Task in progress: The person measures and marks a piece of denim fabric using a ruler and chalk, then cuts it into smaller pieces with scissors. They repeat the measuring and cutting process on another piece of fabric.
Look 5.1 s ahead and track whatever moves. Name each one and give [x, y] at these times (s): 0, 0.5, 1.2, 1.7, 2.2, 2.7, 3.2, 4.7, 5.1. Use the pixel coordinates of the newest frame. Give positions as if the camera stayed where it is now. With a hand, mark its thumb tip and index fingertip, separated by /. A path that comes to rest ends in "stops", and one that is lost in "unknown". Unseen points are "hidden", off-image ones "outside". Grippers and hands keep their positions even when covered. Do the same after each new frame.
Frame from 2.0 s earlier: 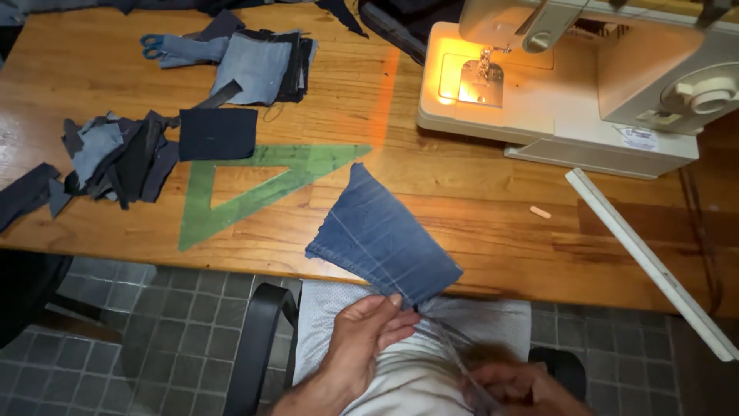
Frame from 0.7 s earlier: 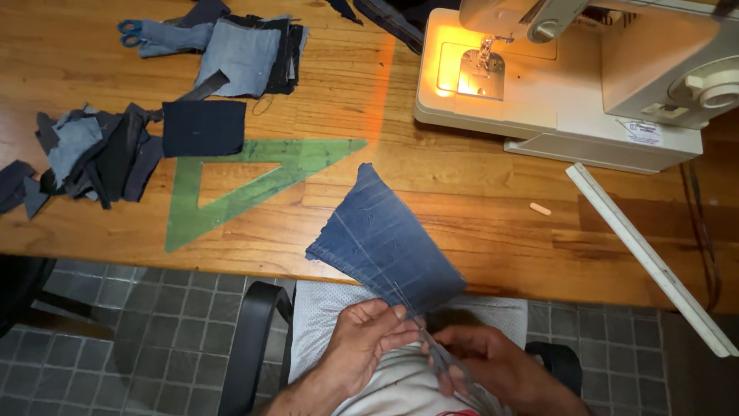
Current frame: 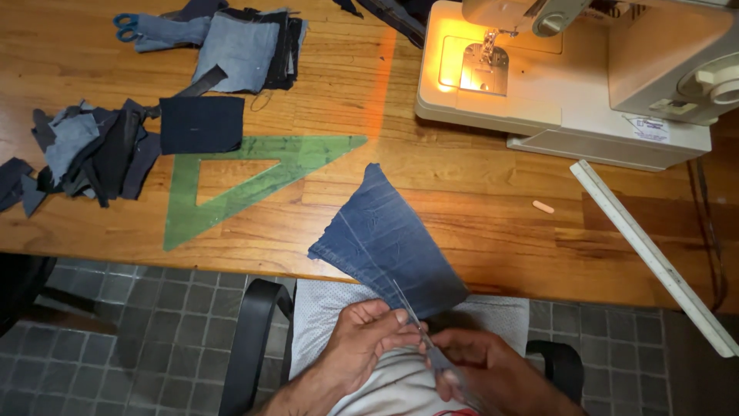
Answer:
blue denim piece: [393, 243] [392, 244] [394, 244] [393, 246] [391, 245] [380, 239] [404, 248] [453, 249] [458, 256]
grey-handled scissors: [427, 340] [422, 337] [414, 334] [407, 330] [396, 323] [388, 308] [409, 309] [441, 293] [440, 287]
left hand: [407, 315]/[392, 327] [408, 318]/[386, 328] [405, 314]/[389, 318] [400, 317]/[378, 321] [399, 319]/[378, 325] [393, 319]/[377, 321] [375, 286]/[367, 262] [427, 249]/[435, 251] [437, 246]/[442, 246]
right hand: [440, 378]/[424, 359] [433, 376]/[424, 358] [432, 362]/[409, 350] [416, 359]/[399, 345] [401, 354]/[391, 349] [393, 338]/[380, 324] [416, 349]/[402, 318] [443, 334]/[429, 299] [440, 323]/[425, 292]

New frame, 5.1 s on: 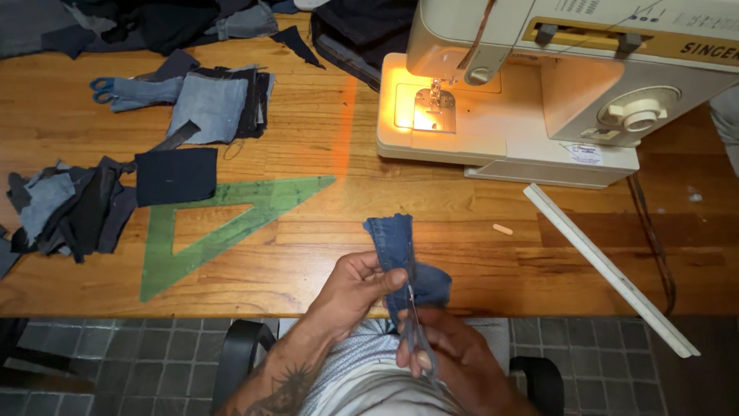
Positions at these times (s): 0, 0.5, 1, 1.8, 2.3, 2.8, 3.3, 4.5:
blue denim piece: [427, 283] [434, 281] [434, 275] [409, 259] [410, 261] [403, 258] [399, 255] [398, 248]
narrow seamed denim strip: [395, 268] [395, 268] [394, 267] [401, 276] [401, 277] [396, 281] stops
grey-handled scissors: [413, 314] [414, 312] [415, 313] [428, 327] [425, 328] [423, 325] [422, 324] [424, 316]
left hand: [407, 276]/[413, 274] [409, 280]/[416, 273] [410, 283]/[409, 285] [408, 290]/[414, 265] [415, 304]/[422, 279] [418, 304]/[410, 299] [414, 304]/[412, 288] [413, 307]/[405, 293]
right hand: [415, 350]/[401, 320] [415, 354]/[397, 320] [412, 353]/[401, 319] [433, 374]/[407, 344] [436, 377]/[408, 342] [432, 378]/[401, 340] [434, 361]/[401, 347] [433, 364]/[404, 333]

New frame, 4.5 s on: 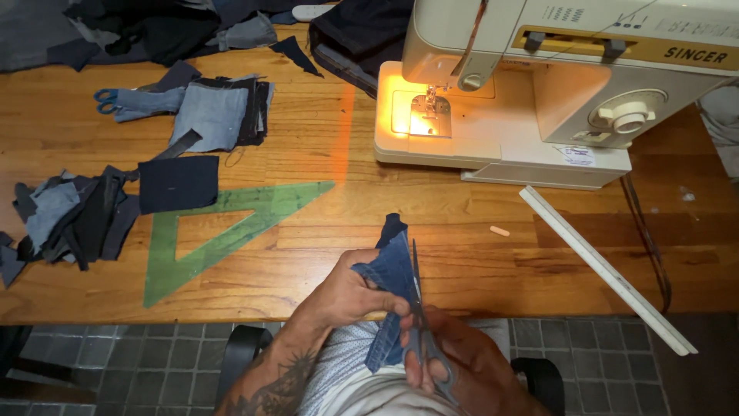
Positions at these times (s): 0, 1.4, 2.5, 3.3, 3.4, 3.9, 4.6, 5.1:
blue denim piece: [395, 252] [391, 237] [370, 241] [364, 263] [385, 266] stops
narrow seamed denim strip: [393, 289] [389, 268] [229, 182] stops
grey-handled scissors: [420, 317] [488, 248] [554, 233] stops
long white ruler: [606, 270] [606, 270] [606, 270] [606, 270] [606, 270] [617, 261] [490, 275] [475, 254]
left hand: [410, 309]/[402, 296] [400, 274]/[400, 264] [368, 200]/[375, 200] [322, 298]/[335, 282] [325, 304]/[329, 282] [398, 332]/[390, 282] [381, 279]/[364, 240] [374, 264]/[375, 254]
right hand: [430, 364]/[402, 335] [487, 281]/[496, 238] [477, 258]/[489, 223] [432, 287]/[431, 275] [441, 275]/[443, 273] [613, 252]/[611, 241] [495, 300]/[477, 275] [501, 234]/[501, 224]

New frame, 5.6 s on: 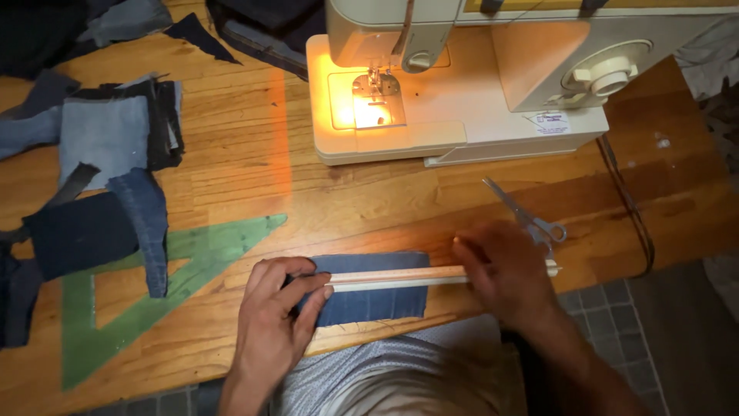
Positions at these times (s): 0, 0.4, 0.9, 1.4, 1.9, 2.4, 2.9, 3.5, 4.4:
long white ruler: [433, 276] [442, 272] [428, 269] [424, 266] [419, 272] [411, 275] [409, 277] [422, 335] [419, 341]
small peach chalk: [457, 240] [459, 243] [444, 233] [441, 233] [335, 257] [329, 245] [407, 227] [439, 278] [443, 283]
left hand: [329, 288]/[330, 277] [334, 281]/[335, 268] [322, 278]/[323, 265] [319, 277]/[322, 262] [317, 275]/[320, 265] [317, 275]/[318, 267] [321, 280]/[322, 272] [318, 339]/[319, 329] [318, 345]/[323, 333]
right hand: [457, 248]/[461, 242] [460, 250]/[465, 243] [446, 240]/[450, 236] [441, 241]/[444, 231] [343, 255]/[340, 253] [334, 243]/[332, 243] [412, 230]/[414, 229] [450, 290]/[448, 282] [454, 296]/[451, 286]

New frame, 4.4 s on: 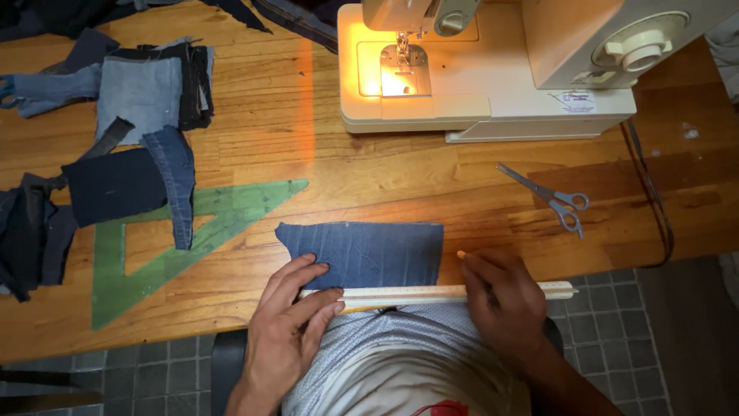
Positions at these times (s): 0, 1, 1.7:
small peach chalk: [461, 254] [354, 288] [346, 271]
right hand: [471, 267]/[468, 257] [362, 287]/[360, 284] [357, 278]/[349, 268]

